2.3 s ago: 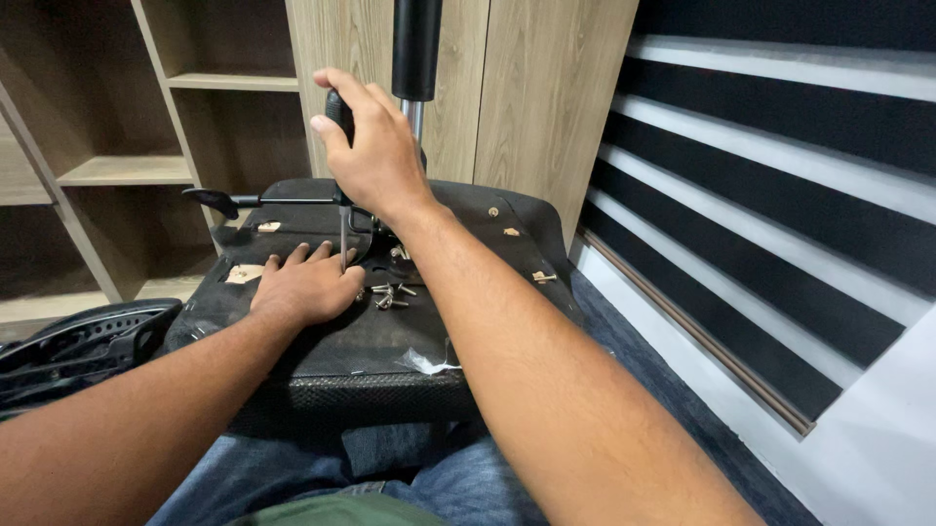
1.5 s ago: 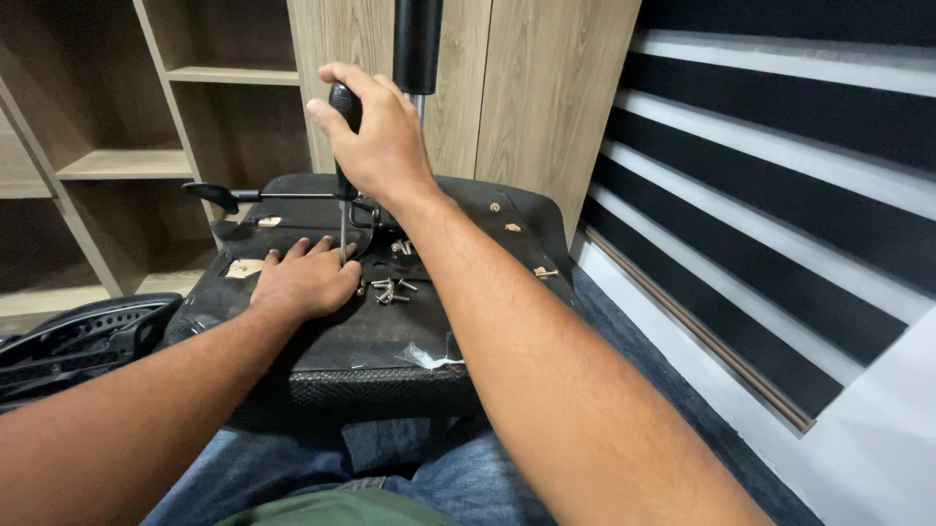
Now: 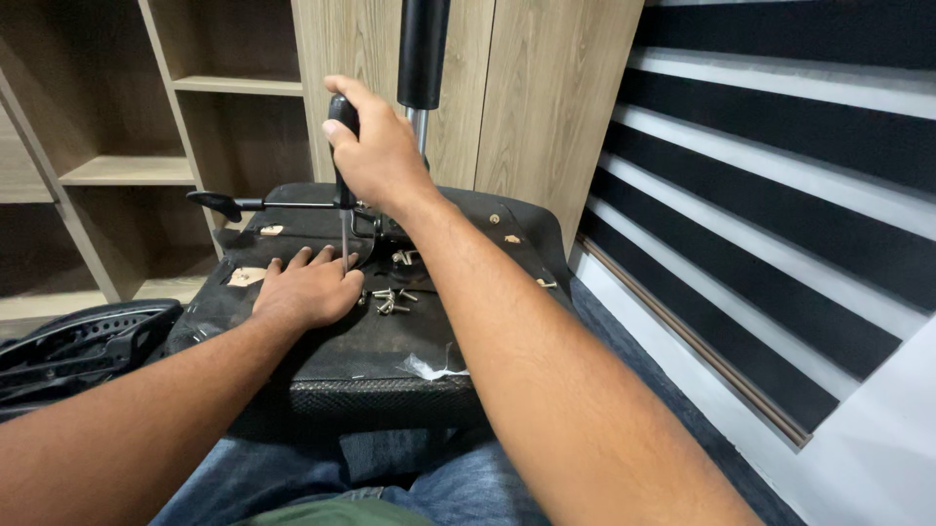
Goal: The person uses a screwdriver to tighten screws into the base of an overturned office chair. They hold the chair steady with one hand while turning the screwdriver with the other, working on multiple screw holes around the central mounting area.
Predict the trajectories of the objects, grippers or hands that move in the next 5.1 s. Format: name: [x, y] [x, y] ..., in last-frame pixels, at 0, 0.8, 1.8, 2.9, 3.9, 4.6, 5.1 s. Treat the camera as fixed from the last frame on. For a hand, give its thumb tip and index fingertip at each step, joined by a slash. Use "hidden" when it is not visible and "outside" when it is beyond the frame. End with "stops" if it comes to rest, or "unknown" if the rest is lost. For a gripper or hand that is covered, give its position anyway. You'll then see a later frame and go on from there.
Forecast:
left hand: [352, 276]/[349, 252] [386, 287]/[352, 251] [357, 272]/[345, 248] [349, 277]/[339, 250] stops

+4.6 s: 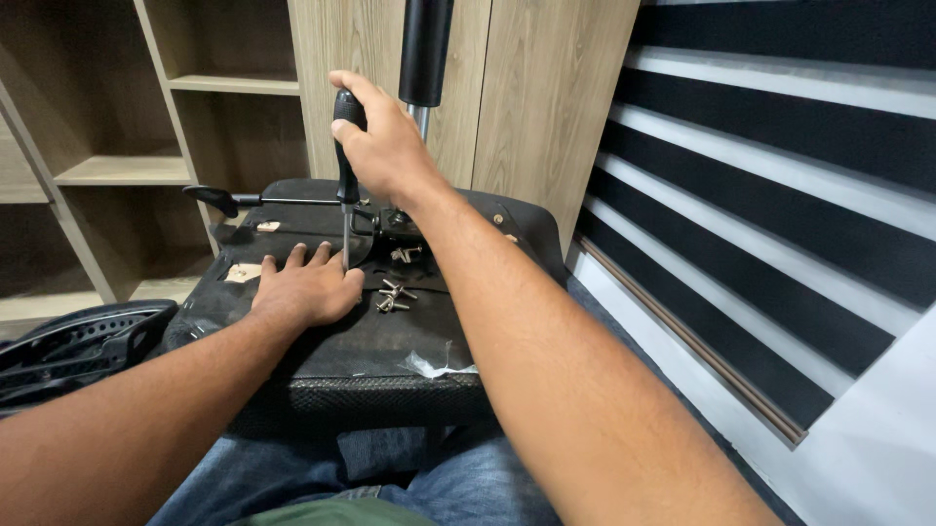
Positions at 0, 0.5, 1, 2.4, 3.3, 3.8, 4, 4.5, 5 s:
right hand: [334, 122]/[333, 70] [338, 112]/[342, 67] [327, 125]/[334, 80] [330, 126]/[332, 76] [322, 124]/[322, 72] [327, 138]/[334, 86] [332, 145]/[332, 70] [339, 147]/[354, 87] [339, 145]/[344, 89]

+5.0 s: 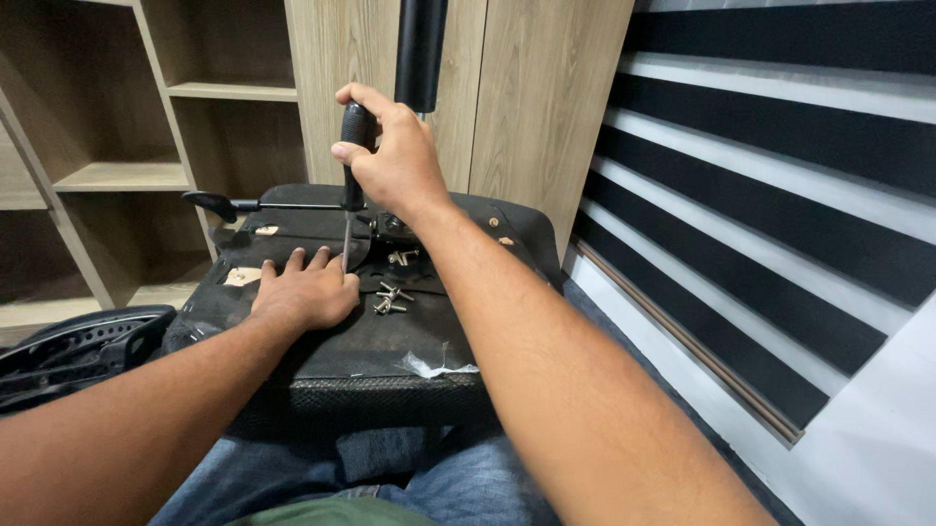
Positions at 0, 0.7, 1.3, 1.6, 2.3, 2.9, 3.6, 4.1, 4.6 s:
right hand: [336, 152]/[342, 97] [346, 154]/[356, 100] [341, 147]/[335, 93] [336, 136]/[345, 81] [355, 149]/[358, 103] [344, 134]/[371, 105] [358, 121]/[368, 80] [331, 146]/[353, 109] [353, 136]/[358, 93]

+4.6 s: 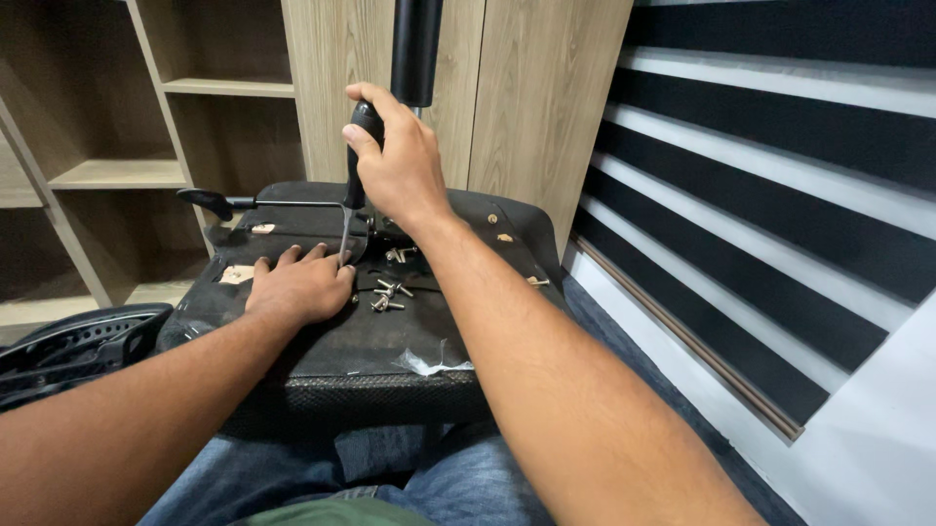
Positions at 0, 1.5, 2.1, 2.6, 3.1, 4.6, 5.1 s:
right hand: [351, 132]/[356, 88] [365, 123]/[381, 76] [353, 120]/[369, 79] [358, 119]/[365, 81] [342, 124]/[354, 79] [347, 144]/[366, 103] [357, 124]/[372, 92]

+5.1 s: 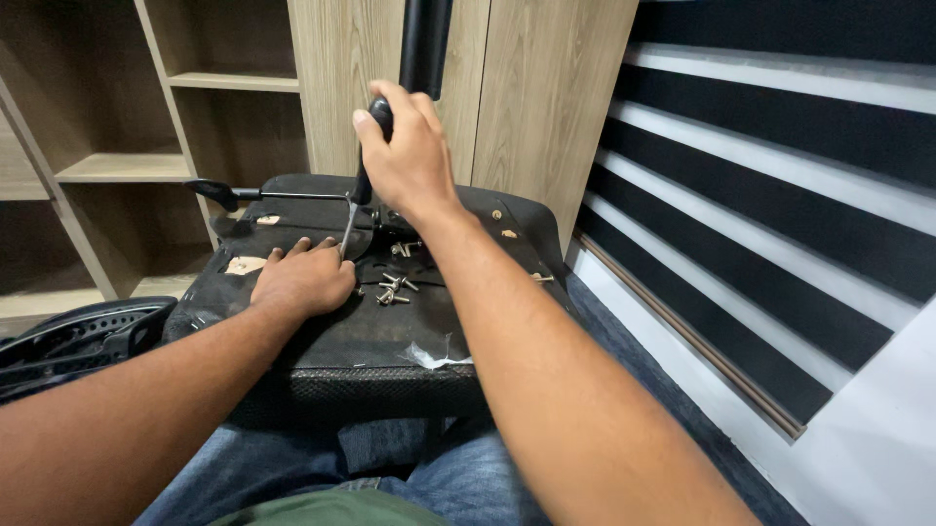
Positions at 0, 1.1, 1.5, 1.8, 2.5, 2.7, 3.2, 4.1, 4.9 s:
right hand: [360, 115]/[375, 82] [360, 113]/[364, 76] [354, 119]/[362, 75] [345, 131]/[368, 93] [361, 130]/[365, 86] [367, 128]/[391, 101] [363, 123]/[381, 93] [365, 131]/[385, 101] [359, 130]/[362, 81]

